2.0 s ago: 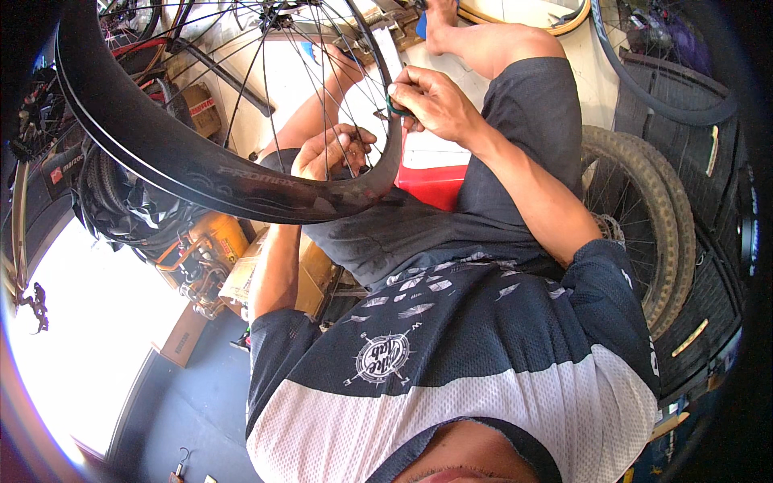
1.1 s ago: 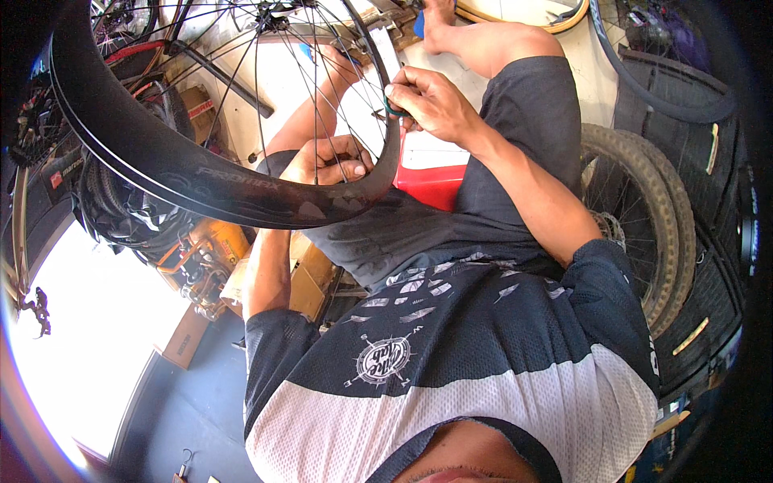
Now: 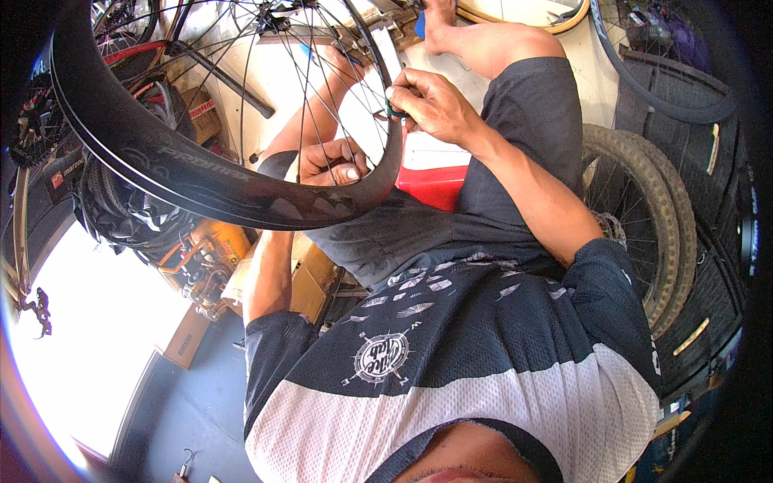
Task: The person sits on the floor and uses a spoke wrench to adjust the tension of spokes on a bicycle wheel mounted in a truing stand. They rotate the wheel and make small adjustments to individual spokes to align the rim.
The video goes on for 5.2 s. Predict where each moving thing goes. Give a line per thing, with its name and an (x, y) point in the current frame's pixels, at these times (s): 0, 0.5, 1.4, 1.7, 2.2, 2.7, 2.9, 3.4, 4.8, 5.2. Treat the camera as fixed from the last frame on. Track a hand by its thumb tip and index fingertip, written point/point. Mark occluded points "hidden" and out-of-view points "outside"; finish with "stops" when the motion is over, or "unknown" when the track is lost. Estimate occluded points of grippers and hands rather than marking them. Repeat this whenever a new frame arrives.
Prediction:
small green and black spoke tool: (394, 107) (394, 108) (393, 109) (392, 109) (392, 109) (392, 110) (393, 109) (392, 110) (396, 131) (393, 138)
left hand: (359, 172)/(359, 175) (361, 170)/(359, 174) (375, 164)/(377, 159) (372, 166)/(372, 163) (376, 157)/(365, 171) (377, 166)/(364, 177) (380, 161)/(362, 175) (376, 166)/(363, 176) (368, 160)/(356, 181) (368, 162)/(362, 177)
right hand: (389, 92)/(390, 104) (390, 92)/(389, 103) (390, 93)/(392, 105) (388, 92)/(390, 105) (388, 94)/(390, 105) (388, 96)/(392, 106) (387, 96)/(391, 106) (387, 97)/(392, 106) (373, 152)/(379, 148) (376, 162)/(378, 159)

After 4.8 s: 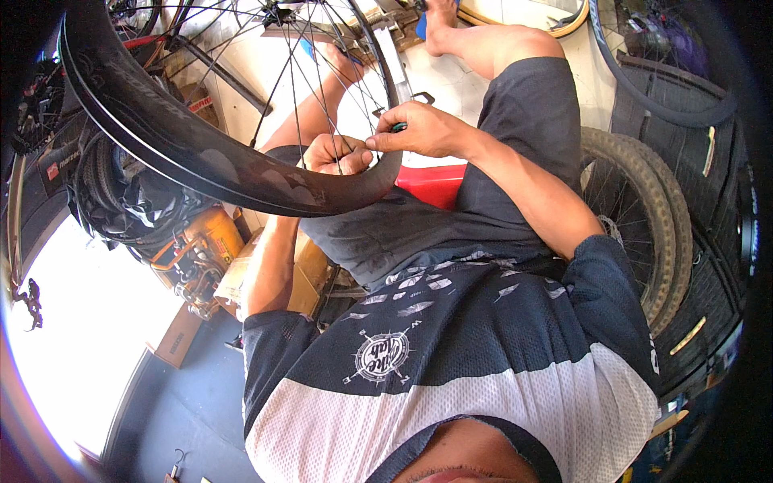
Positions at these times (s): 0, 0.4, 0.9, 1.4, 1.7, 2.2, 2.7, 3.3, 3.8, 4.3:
small green and black spoke tool: (397, 127) (394, 134) (393, 132) (390, 139) hidden hidden hidden (410, 103) (397, 126) (392, 133)
left hand: (370, 154)/(357, 176) (370, 156)/(363, 172) (365, 158)/(362, 171) (369, 148)/(372, 146) (365, 151)/(377, 149) (385, 151)/(379, 161) (374, 157)/(374, 161) (371, 158)/(371, 160) (370, 148)/(367, 163) (370, 142)/(365, 163)
right hand: (374, 147)/(380, 144) (377, 158)/(379, 155) (374, 158)/(382, 152) (369, 155)/(369, 155) (392, 77)/(385, 93) (389, 79)/(384, 96) (388, 82)/(383, 100) (386, 113)/(393, 112) (379, 155)/(389, 145) (383, 152)/(382, 146)

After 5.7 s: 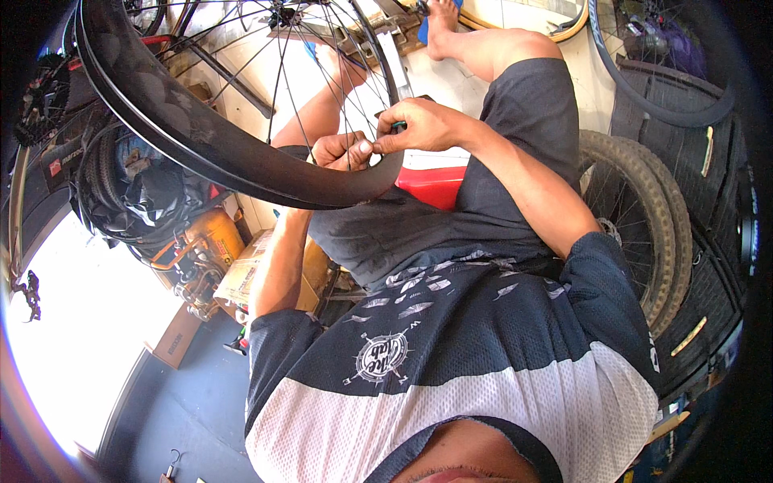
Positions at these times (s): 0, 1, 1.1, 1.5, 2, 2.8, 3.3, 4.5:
small green and black spoke tool: (397, 126) (412, 96) (413, 96) (411, 100) (410, 101) stops
left hand: (367, 144)/(365, 164) (377, 156)/(379, 153) (376, 156)/(380, 156) (385, 149)/(378, 157) (374, 158)/(376, 158) (363, 144)/(369, 152) (375, 158)/(374, 159) (377, 147)/(380, 145)
right hand: (378, 151)/(384, 143) (386, 105)/(376, 103) (386, 104)/(377, 101) (382, 107)/(377, 104) (380, 109)/(377, 110) (380, 113)/(381, 112) stops

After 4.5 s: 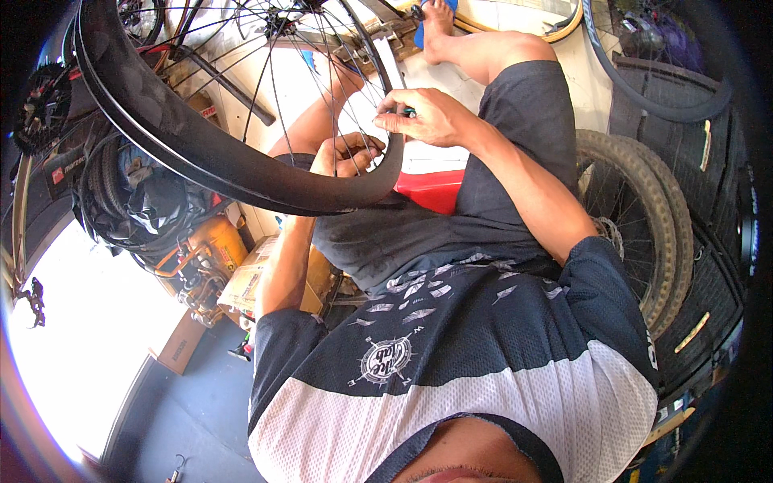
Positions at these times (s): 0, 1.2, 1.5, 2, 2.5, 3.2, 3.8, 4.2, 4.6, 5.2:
small green and black spoke tool: (407, 112) (395, 135) (397, 128) (398, 125) (400, 120) (393, 129) (393, 133) (393, 112) stops
left hand: (376, 153)/(379, 151) (380, 161)/(373, 168) (377, 157)/(372, 165) (378, 158)/(371, 165) (377, 158)/(370, 166) (380, 155)/(372, 165) (380, 157)/(371, 166) (353, 138)/(360, 146) (374, 153)/(379, 151) (385, 151)/(382, 153)
right hand: (380, 123)/(384, 114) (386, 153)/(392, 148) (381, 151)/(394, 142) (386, 149)/(395, 142) (384, 142)/(392, 137) (384, 152)/(397, 141) (386, 148)/(393, 143) (373, 125)/(375, 125) (368, 124)/(368, 116) (365, 126)/(366, 117)

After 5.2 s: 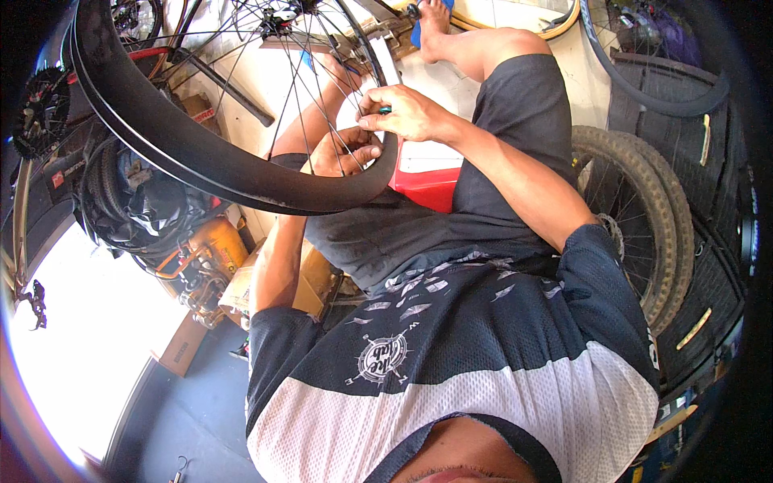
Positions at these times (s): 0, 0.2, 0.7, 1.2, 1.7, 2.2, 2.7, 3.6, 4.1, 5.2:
left hand: (381, 151)/(379, 153) (378, 156)/(373, 157) (359, 143)/(366, 152) (374, 161)/(381, 159) (375, 160)/(376, 158) (367, 158)/(377, 159) (369, 161)/(375, 160) (370, 160)/(379, 162) (379, 151)/(379, 156) (376, 154)/(377, 158)

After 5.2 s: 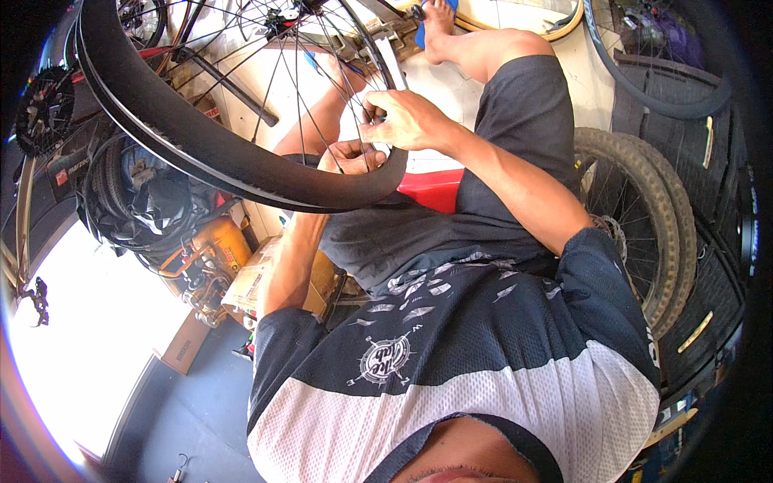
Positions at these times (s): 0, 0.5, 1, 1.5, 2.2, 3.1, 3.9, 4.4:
right hand: (362, 132)/(372, 120) (359, 134)/(371, 122) (362, 133)/(372, 120) (358, 134)/(371, 122) (357, 123)/(369, 127) (362, 130)/(370, 105) (354, 130)/(371, 93) (353, 131)/(369, 97)

